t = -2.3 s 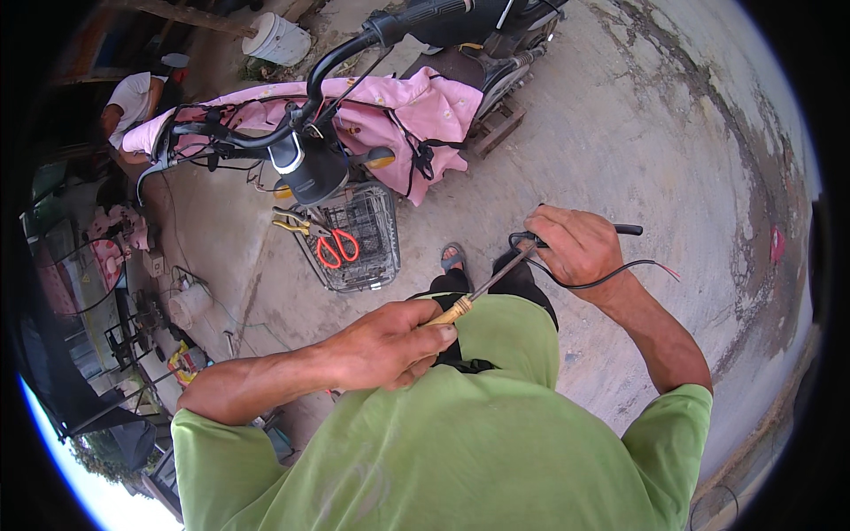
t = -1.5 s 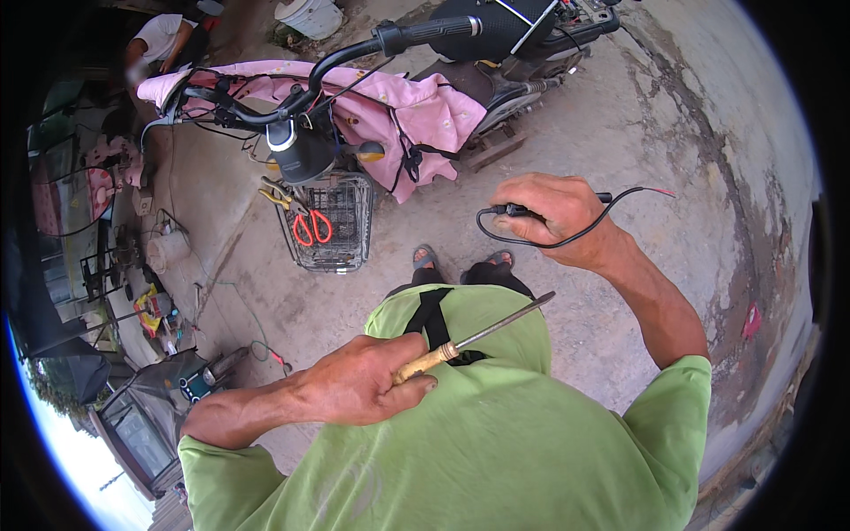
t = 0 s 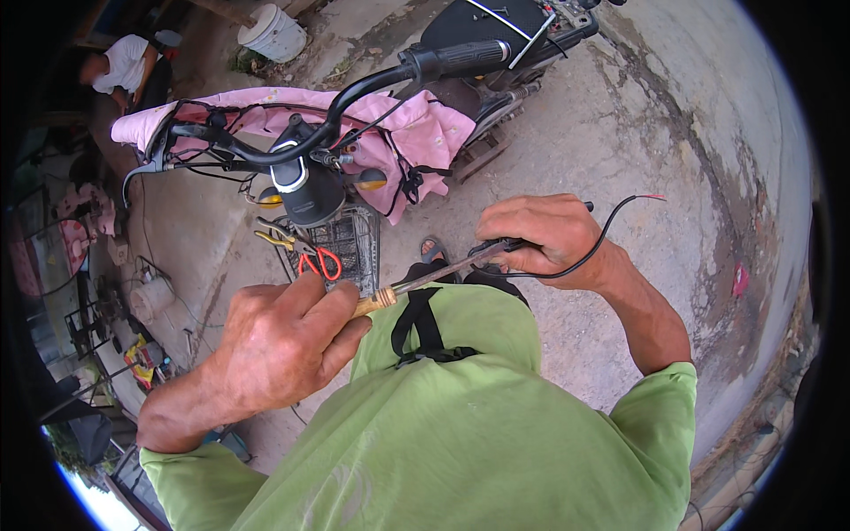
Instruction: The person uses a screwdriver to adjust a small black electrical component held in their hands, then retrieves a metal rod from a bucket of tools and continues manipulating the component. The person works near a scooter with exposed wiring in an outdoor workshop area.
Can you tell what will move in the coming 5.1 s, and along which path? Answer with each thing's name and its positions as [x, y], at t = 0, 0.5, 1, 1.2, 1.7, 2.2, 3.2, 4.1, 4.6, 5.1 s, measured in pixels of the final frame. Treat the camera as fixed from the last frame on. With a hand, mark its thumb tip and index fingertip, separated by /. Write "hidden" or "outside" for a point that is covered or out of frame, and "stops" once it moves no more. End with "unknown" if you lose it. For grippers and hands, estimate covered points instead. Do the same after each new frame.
wooden-handled screwdriver: [396, 291] [399, 282] [422, 282] [417, 289] [400, 296] [376, 264] [276, 316] [292, 277] stops
black brake lever with wire: [515, 244] [506, 244] [509, 249] [512, 248] [507, 257] [495, 244] [449, 256] [451, 231] [438, 198] [430, 193]
left hand: [353, 332]/[348, 303] [363, 334]/[366, 316] [370, 323]/[370, 317] [372, 329]/[363, 344] [362, 334]/[352, 323] [341, 302]/[337, 281] [302, 325]/[296, 323] [310, 279]/[297, 273] [295, 287]/[287, 281] [349, 171]/[348, 142]
right hand: [498, 258]/[491, 231] [495, 258]/[488, 232] [503, 258]/[494, 233] [502, 256]/[494, 232] [493, 275]/[485, 249] [477, 272]/[473, 256] [448, 273]/[430, 253] [454, 224]/[449, 211] [436, 205]/[440, 176] [426, 202]/[423, 175]

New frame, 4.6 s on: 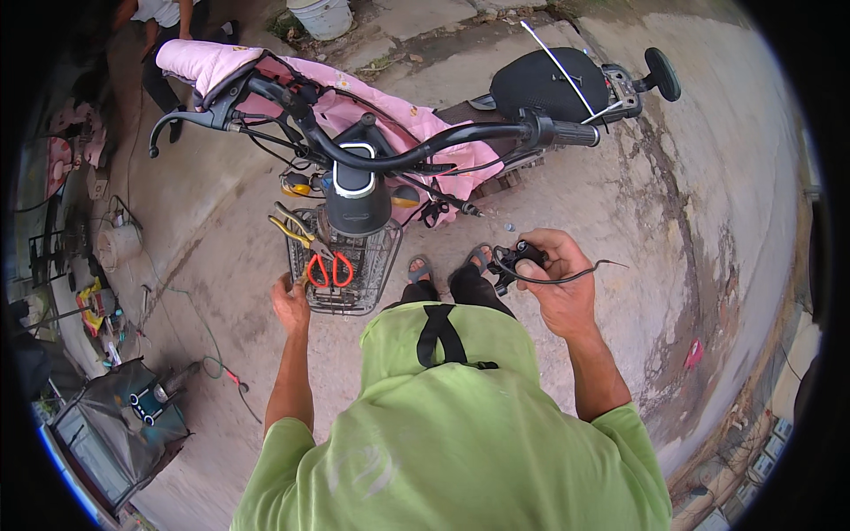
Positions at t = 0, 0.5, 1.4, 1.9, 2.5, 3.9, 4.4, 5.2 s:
black brake lever with wire: [518, 259] [522, 257] [514, 269] [513, 285] [500, 288] [507, 279] [499, 290] [491, 296]
left hand: [296, 284]/[287, 276] [476, 223]/[486, 196] [500, 261]/[503, 243] [497, 272]/[500, 260] [483, 287]/[480, 278] [487, 274]/[496, 259] [488, 276]/[495, 264] [482, 287]/[489, 276]
right hand: [517, 265]/[522, 238] [519, 265]/[518, 238] [525, 277]/[502, 253] [532, 286]/[537, 291] [504, 306]/[515, 305] [498, 298]/[497, 283] [483, 310]/[482, 293] [470, 315]/[466, 299]

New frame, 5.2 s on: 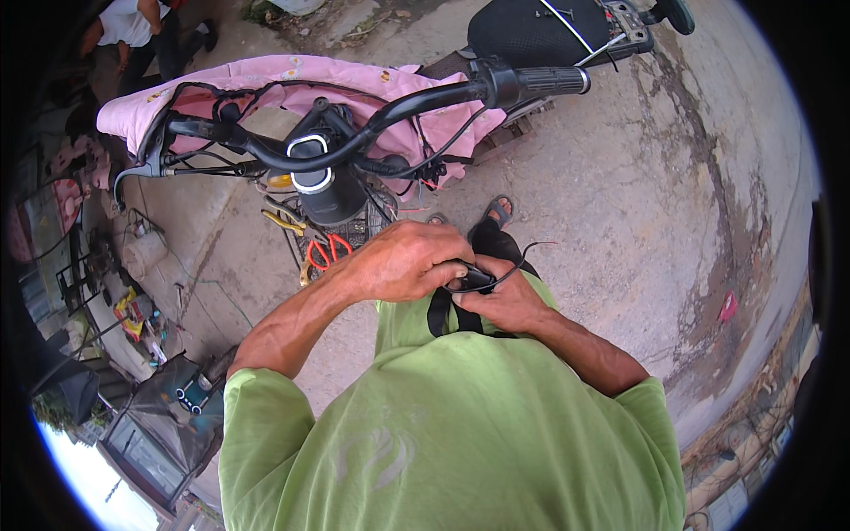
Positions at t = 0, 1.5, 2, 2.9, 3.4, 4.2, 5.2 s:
black brake lever with wire: [475, 279] [477, 282] [473, 277] [478, 275] [487, 269] [497, 248] [513, 233]
left hand: [458, 274]/[466, 261] [457, 279]/[461, 270] [451, 278]/[457, 265] [449, 277]/[448, 260] [459, 267]/[454, 251] [465, 256]/[450, 238] [476, 242]/[463, 225]
right hand: [455, 299]/[453, 280] [462, 291]/[471, 280] [455, 284]/[468, 269] [465, 286]/[486, 269] [492, 287]/[491, 264] [494, 268]/[498, 253] [502, 255]/[508, 242]

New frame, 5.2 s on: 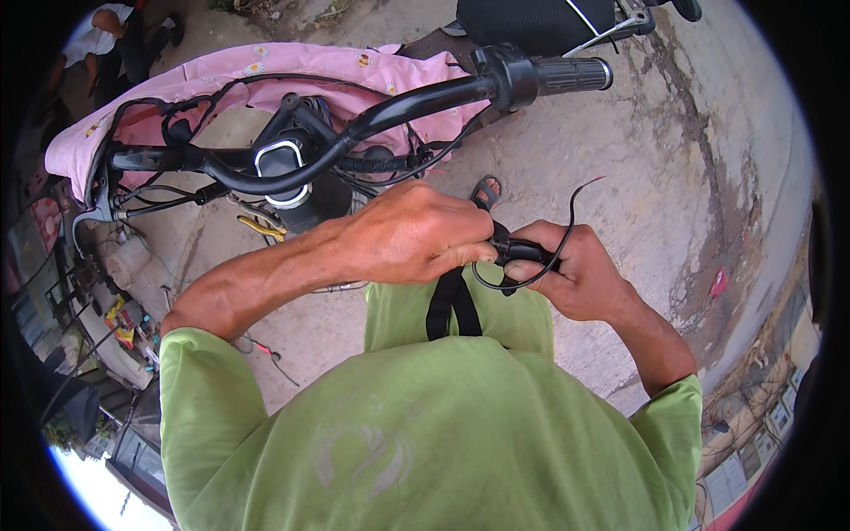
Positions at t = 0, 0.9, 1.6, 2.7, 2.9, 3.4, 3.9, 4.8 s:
black brake lever with wire: [521, 251] [524, 244] [530, 238] [520, 232] [519, 240] [510, 240] [506, 240] [504, 250]
yellow-handled pliers: [263, 223] [263, 223] [263, 223] [263, 223] [263, 223] [262, 280] [370, 316] [425, 298]
black brake cable with metal tip: hidden hidden hidden [451, 205] [459, 214] [453, 217] [446, 217] [440, 221]
left hand: [480, 263]/[465, 244] [480, 254]/[455, 236] [484, 245]/[467, 230] [277, 246]/[271, 212] [275, 242]/[278, 207] [269, 286]/[263, 260] [395, 342]/[398, 312] [429, 323]/[432, 266]
right hand: [508, 275]/[514, 257] [526, 254]/[532, 247] [523, 249]/[535, 234] [519, 242]/[527, 246] [515, 250]/[521, 248] [510, 252]/[517, 254] [507, 253]/[518, 253] [502, 267]/[515, 248]

